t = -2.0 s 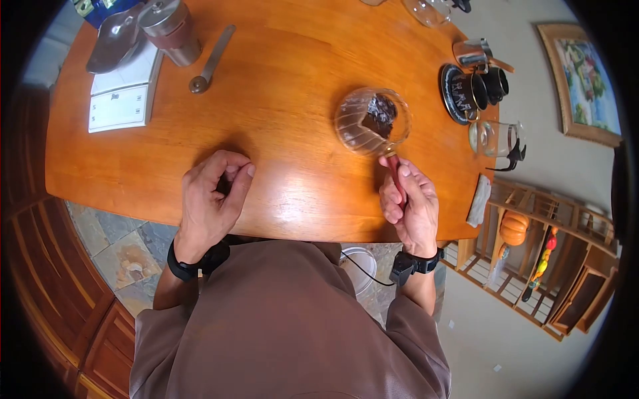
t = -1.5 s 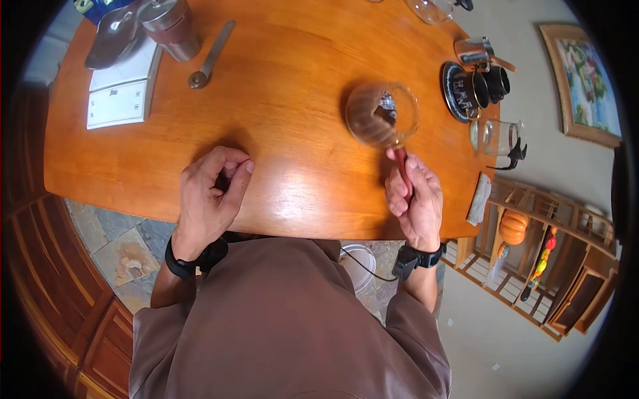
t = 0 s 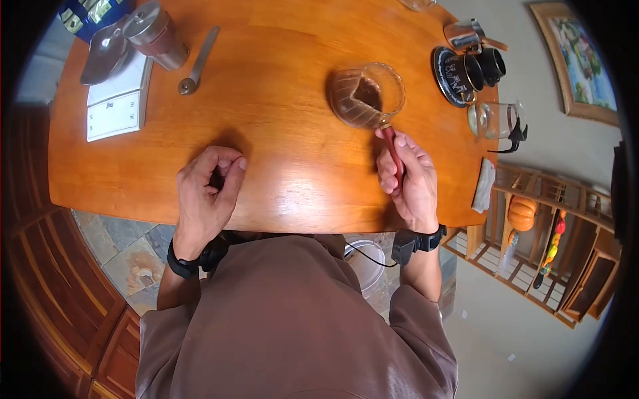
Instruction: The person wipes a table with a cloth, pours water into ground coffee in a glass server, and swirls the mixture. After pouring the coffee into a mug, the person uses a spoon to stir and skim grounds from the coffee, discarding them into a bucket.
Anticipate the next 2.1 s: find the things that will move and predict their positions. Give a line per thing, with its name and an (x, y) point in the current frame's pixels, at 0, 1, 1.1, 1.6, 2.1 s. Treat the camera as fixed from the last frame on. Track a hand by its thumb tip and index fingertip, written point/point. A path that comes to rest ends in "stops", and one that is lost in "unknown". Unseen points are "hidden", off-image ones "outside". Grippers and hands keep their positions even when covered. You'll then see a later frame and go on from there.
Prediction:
ribbed glass coffee server with red wooden handle: (367, 97) (372, 107) (380, 116) (377, 116) (367, 113)
right hand: (402, 138)/(380, 138) (408, 155)/(397, 149) (400, 168)/(390, 160) (392, 172)/(383, 158) (387, 181)/(373, 160)

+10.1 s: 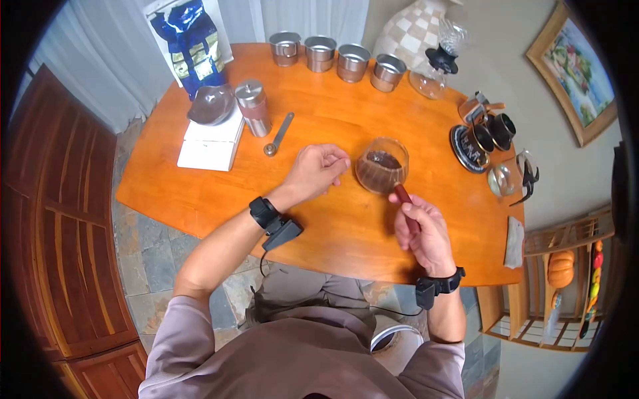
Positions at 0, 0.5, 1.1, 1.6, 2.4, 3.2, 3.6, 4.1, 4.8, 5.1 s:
ribbed glass coffee server with red wooden handle: (382, 167) (379, 154) (395, 148) (390, 159) (390, 167) (390, 172) (389, 179) (395, 188) (392, 177) (389, 173)
right hand: (403, 206)/(392, 200) (414, 177)/(399, 180) (428, 174)/(410, 177) (426, 187)/(411, 187) (424, 206)/(415, 202) (425, 211)/(418, 209) (426, 218)/(422, 218) (431, 223)/(423, 222) (431, 207)/(420, 209) (429, 207)/(416, 210)

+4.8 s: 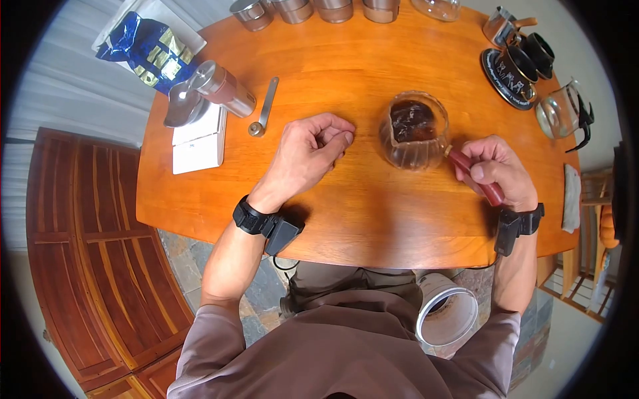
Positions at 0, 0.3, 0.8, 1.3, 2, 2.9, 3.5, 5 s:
ribbed glass coffee server with red wooden handle: (414, 132) (409, 127) (400, 137) (408, 138) (400, 139) (400, 133) (407, 125) (398, 159)
left hand: (349, 137)/(350, 134) (348, 137)/(350, 135) (348, 137)/(351, 137) (347, 136)/(349, 134) (346, 136)/(348, 135) (347, 136)/(349, 134) (345, 134)/(345, 121) (347, 134)/(347, 130)
right hand: (473, 172)/(458, 173) (469, 172)/(453, 175) (471, 168)/(451, 175) (471, 168)/(451, 175) (464, 168)/(442, 175) (464, 162)/(442, 169) (467, 161)/(446, 169) (460, 209)/(439, 210)

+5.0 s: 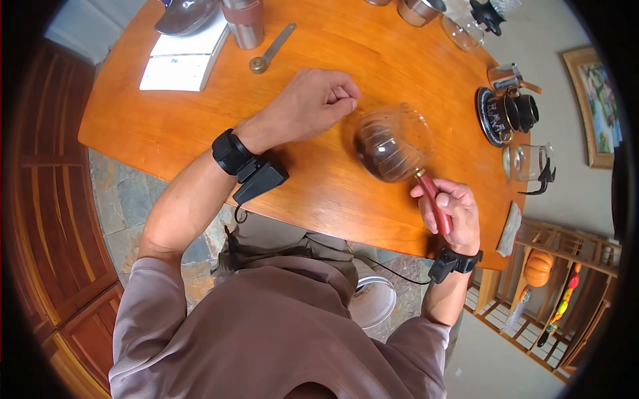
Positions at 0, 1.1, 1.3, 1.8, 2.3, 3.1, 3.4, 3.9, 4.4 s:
ribbed glass coffee server with red wooden handle: (393, 144) (405, 175) (399, 170) (404, 180) (399, 164) (437, 177) (435, 171) (425, 152) (413, 151)
right hand: (439, 203)/(415, 199) (449, 233)/(419, 222) (447, 233)/(416, 221) (446, 238)/(418, 225) (432, 234)/(411, 217) (462, 237)/(443, 226) (469, 227)/(447, 219) (469, 211)/(440, 205) (467, 202)/(433, 198)

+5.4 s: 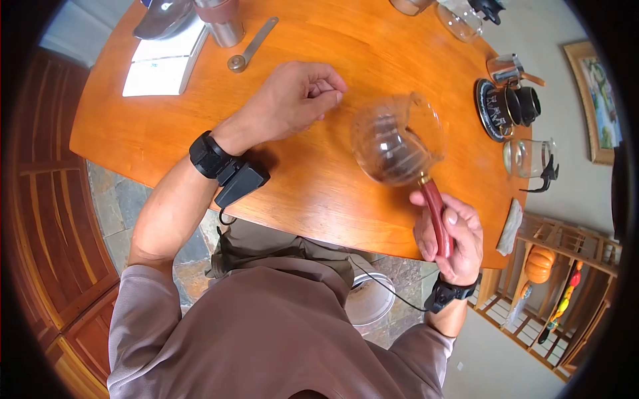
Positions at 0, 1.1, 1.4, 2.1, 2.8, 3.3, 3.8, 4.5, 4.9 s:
ribbed glass coffee server with red wooden handle: (397, 140) (409, 117) (396, 111) (387, 128) (386, 140) (373, 148) (390, 155) (387, 170) (384, 166)
right hand: (453, 211)/(416, 195) (445, 195)/(410, 176) (435, 193)/(403, 173) (435, 203)/(399, 185) (439, 206)/(398, 191) (441, 210)/(400, 196) (449, 214)/(413, 204) (451, 225)/(412, 216) (452, 223)/(410, 214)

